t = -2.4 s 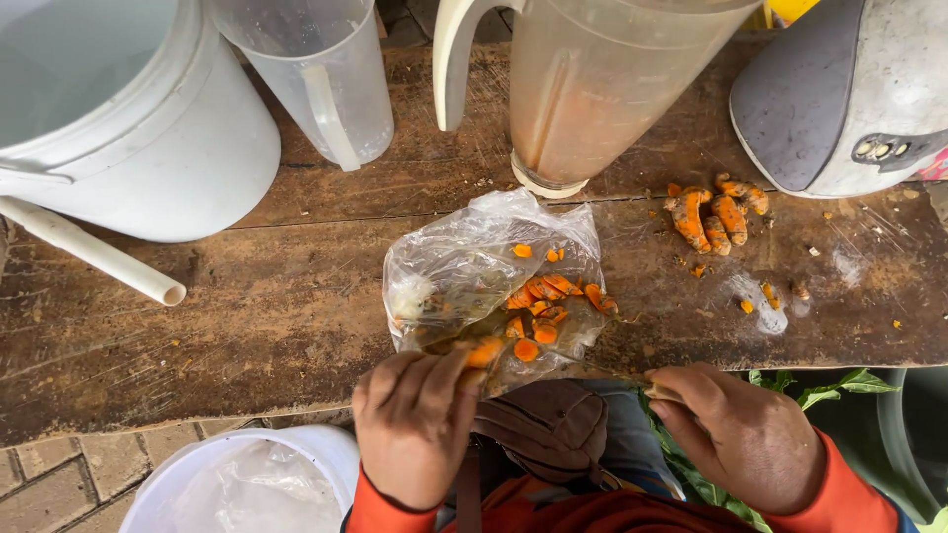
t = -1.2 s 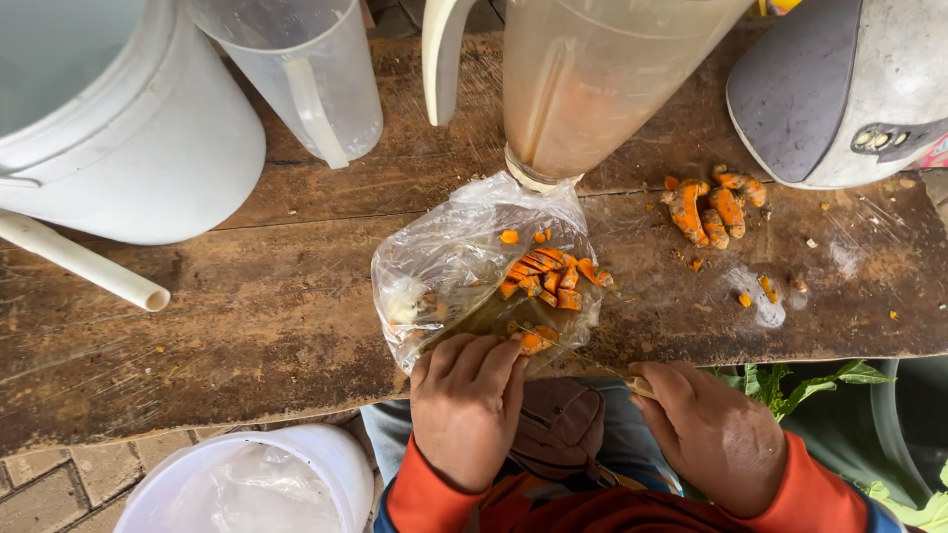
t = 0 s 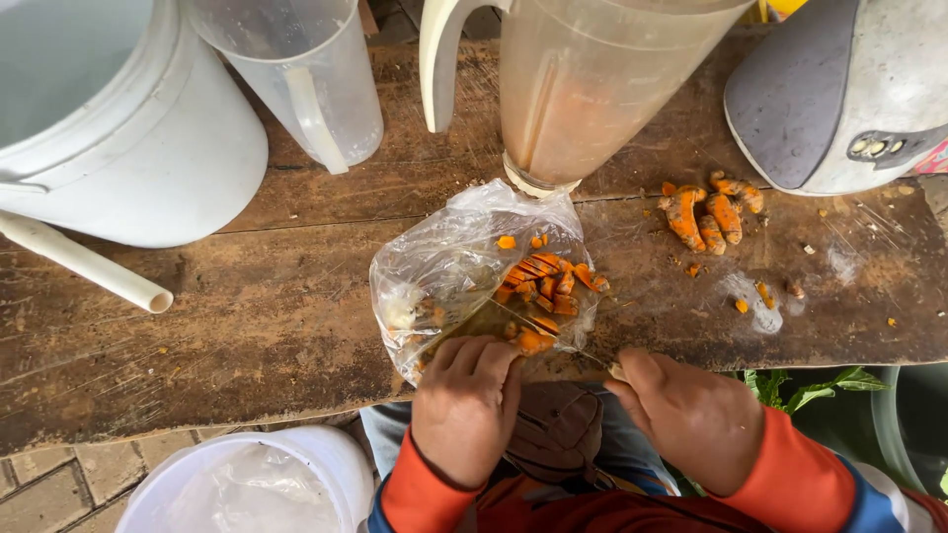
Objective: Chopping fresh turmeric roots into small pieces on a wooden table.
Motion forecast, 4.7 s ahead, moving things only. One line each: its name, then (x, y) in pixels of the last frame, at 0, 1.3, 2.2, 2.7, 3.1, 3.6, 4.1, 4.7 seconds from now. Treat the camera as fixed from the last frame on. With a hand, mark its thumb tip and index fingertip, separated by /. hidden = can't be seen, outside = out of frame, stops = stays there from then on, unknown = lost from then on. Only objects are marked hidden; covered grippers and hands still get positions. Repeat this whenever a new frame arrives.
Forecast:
small kitchen knife with wooden handle: (585, 355) (580, 339) (565, 352) (578, 361) (630, 382) (577, 375) (576, 376) (583, 369)
short turmeric root: (530, 342) (518, 336) (520, 337) (516, 339) (499, 346) (507, 343) (505, 341) hidden
left hand: (516, 365)/(512, 358) (505, 359)/(508, 328) (503, 367)/(508, 349) (511, 366)/(501, 358) (495, 360)/(482, 352) (497, 366)/(488, 363) (491, 365)/(483, 363) (535, 266)/(493, 194)
right hand: (608, 392)/(625, 367) (603, 381)/(621, 356) (583, 386)/(607, 371) (605, 397)/(626, 377) (651, 426)/(682, 409) (603, 410)/(624, 393) (610, 414)/(631, 392) (603, 403)/(628, 383)

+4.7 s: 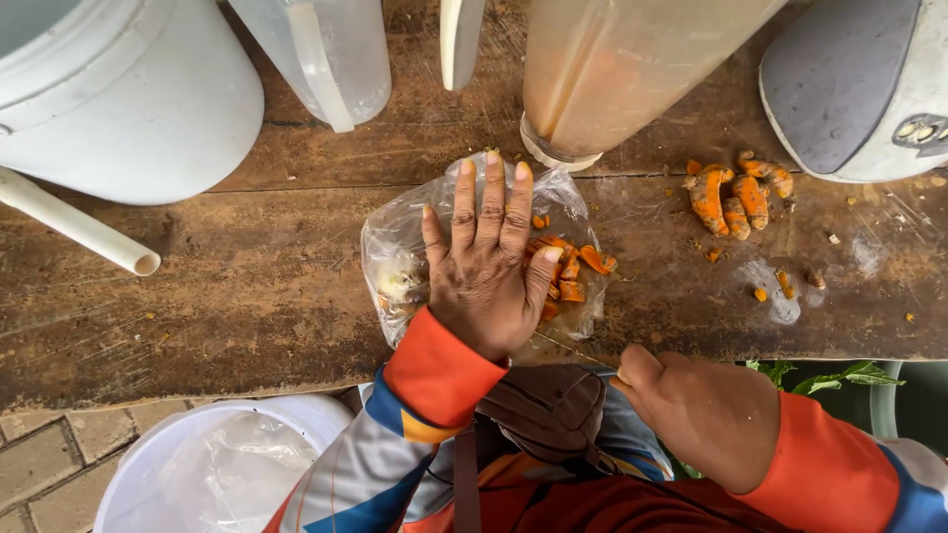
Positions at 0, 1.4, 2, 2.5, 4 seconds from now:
small kitchen knife with wooden handle: (595, 360) (578, 348) (582, 372) (560, 351) (721, 203)
left hand: (554, 251)/(514, 172) (505, 352)/(500, 342) (499, 363)/(496, 362) (503, 367)/(501, 349) (507, 377)/(485, 320)
right hand: (614, 395)/(641, 376) (613, 383)/(639, 392) (612, 409)/(634, 391) (579, 385)/(602, 362) (709, 236)/(744, 232)

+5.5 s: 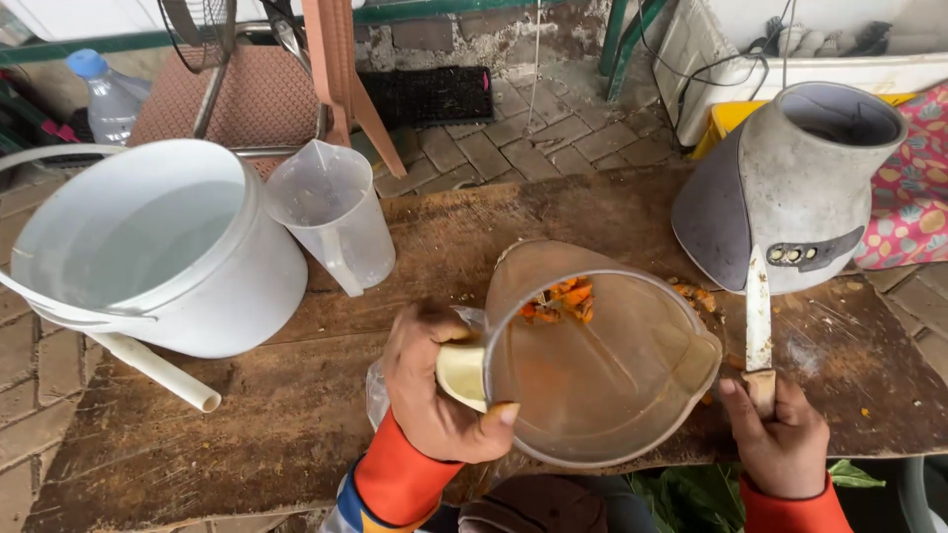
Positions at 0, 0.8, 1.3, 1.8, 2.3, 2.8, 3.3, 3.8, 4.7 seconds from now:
small kitchen knife with wooden handle: (758, 341) (751, 331) (732, 345) (640, 391) (549, 369) stops
translucent blender jar with cream handle: (585, 352) (506, 213) (507, 191) (463, 246) stops
handful of orange turmeric slices: (511, 384) (511, 384) (511, 384) (511, 384) (512, 395) (533, 381) (552, 371) (537, 384) hidden
left hand: (512, 392)/(463, 335) (421, 240)/(404, 239) (431, 199)/(411, 189) (471, 486)/(431, 439) (480, 491)/(413, 415) (480, 500)/(418, 416) (486, 492)/(421, 413) (487, 497)/(420, 415) (409, 497)/(427, 477)
right hand: (730, 385)/(740, 392) (728, 382)/(736, 389) (744, 395)/(736, 393) (662, 423)/(670, 394) (510, 453)/(454, 388) (529, 419)/(494, 378) (534, 405)/(512, 370) (515, 421)/(490, 384) (683, 409)/(675, 377)

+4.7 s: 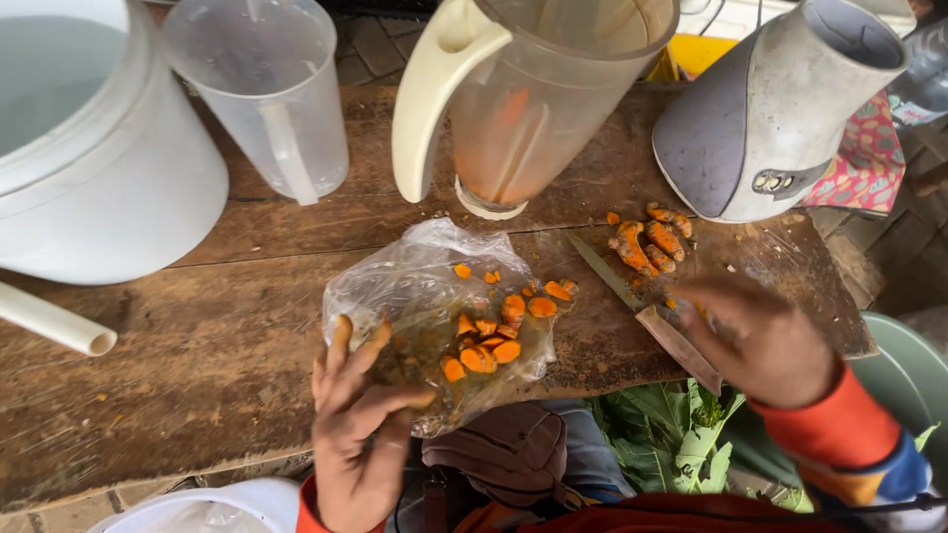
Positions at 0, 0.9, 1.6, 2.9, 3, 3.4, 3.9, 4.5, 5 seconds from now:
small kitchen knife with wooden handle: (641, 309) (626, 233) (685, 332) (539, 373) (536, 369) (544, 392) (541, 391) (518, 371) (528, 393)
large curved turmeric root: (631, 249) (621, 246) (590, 374) (443, 349) (454, 346) (482, 357) (480, 358) (478, 359) (474, 353)
left hand: (404, 412)/(424, 390) (491, 434)/(464, 396) (501, 452)/(475, 397) (446, 396)/(439, 372) (461, 400)/(459, 370) (485, 411)/(482, 374) (484, 418)/(481, 372) (483, 408)/(477, 371) (485, 405)/(477, 367)
right hand: (683, 315)/(680, 284) (627, 272)/(650, 247) (623, 391)/(626, 370) (568, 414)/(569, 372) (573, 416)/(571, 372) (582, 441)/(590, 406) (567, 435)/(586, 422) (541, 414)/(561, 400) (551, 429)/(568, 407)

